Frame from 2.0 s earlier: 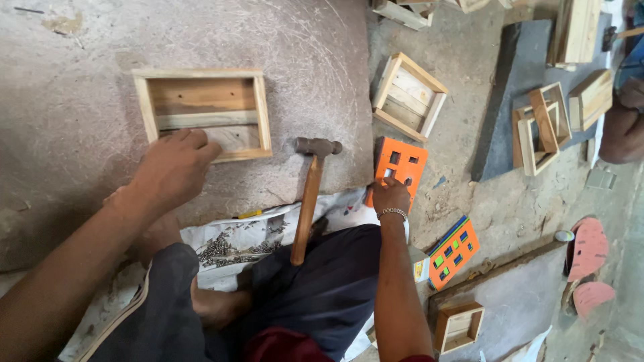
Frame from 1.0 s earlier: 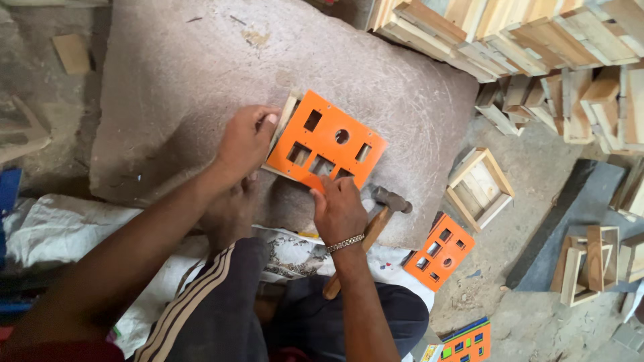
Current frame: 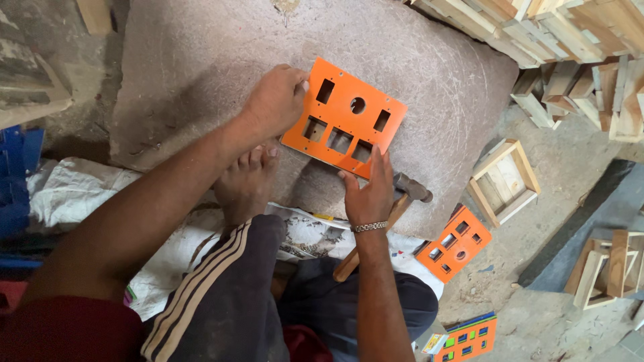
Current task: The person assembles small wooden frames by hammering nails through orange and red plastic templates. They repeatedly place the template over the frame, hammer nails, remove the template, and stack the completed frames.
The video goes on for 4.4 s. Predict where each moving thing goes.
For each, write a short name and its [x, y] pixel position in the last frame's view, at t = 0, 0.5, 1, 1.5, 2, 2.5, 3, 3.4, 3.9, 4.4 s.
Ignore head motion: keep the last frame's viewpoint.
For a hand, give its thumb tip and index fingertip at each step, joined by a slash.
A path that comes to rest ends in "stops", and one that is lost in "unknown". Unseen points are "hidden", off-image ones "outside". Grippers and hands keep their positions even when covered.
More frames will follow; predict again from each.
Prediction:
ball-peen hammer with wooden handle: [394, 214] [394, 214] [394, 214] [394, 214] [386, 224] [389, 220] [391, 219] [391, 217] [397, 228] [414, 188]
left hand: [303, 85]/[308, 83] [303, 96]/[305, 78] [300, 106]/[302, 102] [329, 170]/[322, 148] [291, 241]/[290, 237] [326, 244]/[330, 244] [387, 95]/[392, 87] [388, 95]/[392, 93] [388, 98]/[388, 98] [383, 95]/[398, 77]
right hand: [340, 176]/[377, 146] [341, 174]/[359, 157] [350, 167]/[391, 143] [375, 186]/[413, 168] [375, 235]/[398, 225] [375, 232]/[398, 222] [374, 230]/[398, 220] [373, 231]/[397, 220] [391, 232]/[387, 223] [384, 210]/[413, 191]

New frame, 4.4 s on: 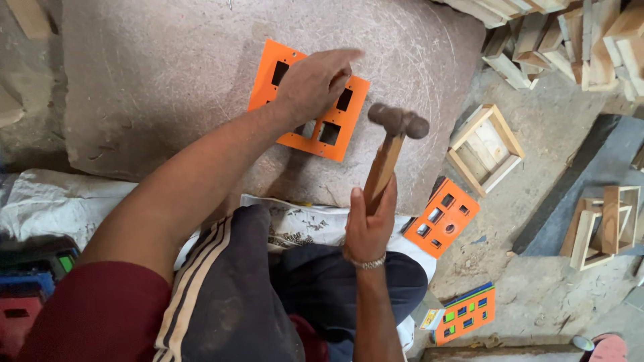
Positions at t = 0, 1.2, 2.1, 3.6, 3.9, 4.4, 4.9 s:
ball-peen hammer with wooden handle: [383, 166] [492, 142] [394, 116] [367, 204] [365, 204] [368, 205] [369, 210]
left hand: [345, 78]/[357, 58] [333, 76]/[341, 38] [329, 72]/[333, 48] [302, 242]/[304, 233] [304, 103]/[304, 107] [294, 47]/[302, 43] [301, 52]/[306, 53]
right hand: [359, 192]/[386, 170] [408, 169]/[428, 164] [366, 146]/[404, 123] [358, 209]/[359, 194] [356, 210]/[358, 194] [361, 216]/[362, 196] [362, 232]/[360, 212]

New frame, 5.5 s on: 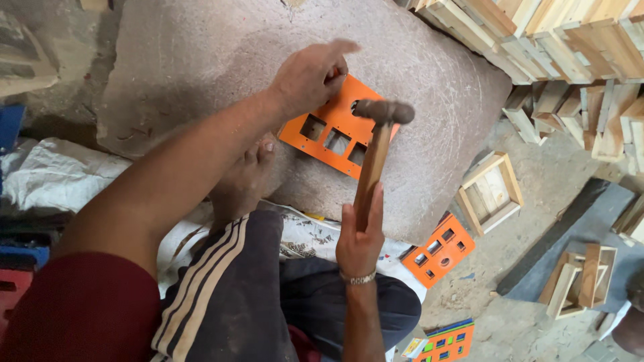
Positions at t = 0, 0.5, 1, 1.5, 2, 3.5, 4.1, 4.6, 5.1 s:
orange plastic plate with cutouts: [340, 121] [340, 121] [340, 121] [340, 121] [340, 121] [344, 104] [355, 109] [338, 117] [338, 117]
shallow wooden box frame: hidden hidden hidden hidden hidden [345, 113] [357, 108] [341, 117] [350, 117]
ball-peen hammer with wooden handle: [372, 166] [366, 131] [373, 132] [376, 141] [501, 191] [385, 234] [390, 229] [363, 223] [371, 214]
left hand: [340, 78]/[353, 51] [337, 76]/[341, 35] [338, 77]/[338, 31] [331, 82]/[344, 36] [319, 72]/[328, 50] [329, 155]/[363, 84] [345, 88]/[322, 34] [319, 111]/[299, 70] [284, 232]/[283, 225]
right hand: [349, 207]/[382, 184] [347, 175]/[371, 147] [350, 177]/[376, 150] [351, 186]/[380, 161] [399, 198]/[460, 192] [355, 256]/[387, 243] [364, 249]/[395, 237] [346, 244]/[371, 223] [351, 238]/[373, 223]

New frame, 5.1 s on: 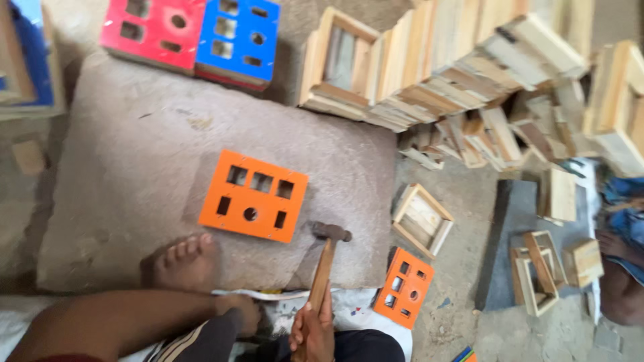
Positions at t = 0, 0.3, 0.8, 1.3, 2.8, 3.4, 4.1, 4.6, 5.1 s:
ball-peen hammer with wooden handle: [321, 277] [322, 275] [320, 287] [318, 291] [322, 282] [307, 224] [305, 225] [386, 254] [324, 219]
left hand: [253, 329]/[252, 324] [247, 332]/[244, 329] [242, 342]/[239, 340] [245, 349]/[245, 346] [284, 190]/[283, 190] [281, 188]/[275, 160] [280, 188]/[271, 159] [265, 182]/[265, 159] [266, 181]/[266, 162]
right hand: [310, 305]/[327, 285] [310, 308]/[328, 285] [306, 316]/[325, 295] [307, 318]/[326, 294] [302, 320]/[328, 292] [298, 262]/[315, 235] [297, 263]/[312, 236] [320, 261]/[344, 250] [303, 255]/[320, 235]

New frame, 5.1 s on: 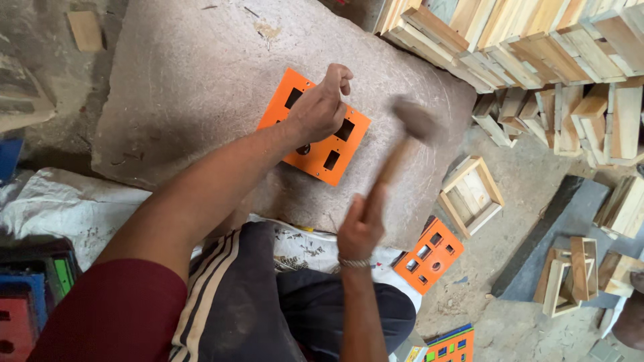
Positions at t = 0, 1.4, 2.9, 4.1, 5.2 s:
ball-peen hammer with wooden handle: [394, 163] [377, 228] [352, 154] [491, 148] [378, 203]
left hand: [339, 101]/[346, 78] [321, 236]/[316, 233] [309, 81]/[313, 59] [294, 76]/[294, 49] [275, 105]/[294, 102]
right hand: [360, 195]/[386, 180] [355, 249]/[381, 235] [332, 198]/[359, 173] [396, 189]/[430, 171] [356, 236]/[385, 217]

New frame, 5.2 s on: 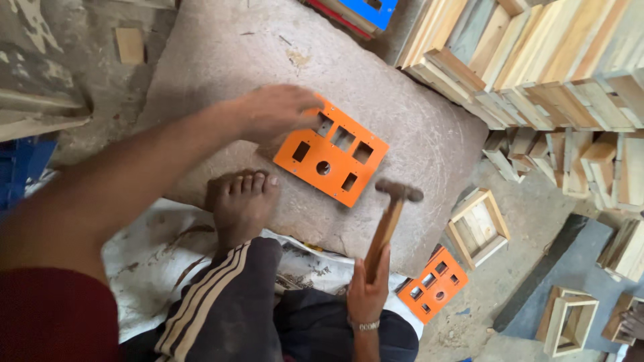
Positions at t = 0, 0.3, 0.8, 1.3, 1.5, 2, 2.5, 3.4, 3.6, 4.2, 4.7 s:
orange plastic plate with cutouts: [331, 150] [352, 177] [349, 106] outside outside outside hidden hidden hidden hidden hidden
shallow wooden box frame: [333, 148] [350, 178] [348, 109] outside outside outside hidden hidden hidden hidden hidden
ball-peen hammer with wooden handle: [385, 229] [393, 248] [395, 247] [392, 246] [393, 247] [387, 251] [387, 249] [392, 248] [401, 246] [428, 245] [382, 263]
shallow wooden box frame with gray slat: [475, 35] [475, 35] [475, 35] [475, 35] [475, 35] [482, 38] [351, 129] [360, 162] [359, 159] [355, 158] [378, 164]
left hand: [297, 126]/[315, 126] [315, 195]/[325, 199] [319, 149]/[336, 146] outside outside [433, 73]/[459, 41] [353, 188]/[349, 182] [362, 168]/[376, 146] [361, 167]/[370, 149] [362, 166]/[371, 146] [344, 152]/[353, 142]
right hand: [361, 259]/[392, 243] [364, 269]/[395, 257] [365, 268]/[396, 258] [363, 267]/[394, 256] [364, 269]/[395, 258] [360, 271]/[390, 262] [361, 270]/[390, 258] [366, 268]/[397, 257] [376, 280]/[407, 261] [388, 283]/[428, 271] [356, 298]/[392, 283]

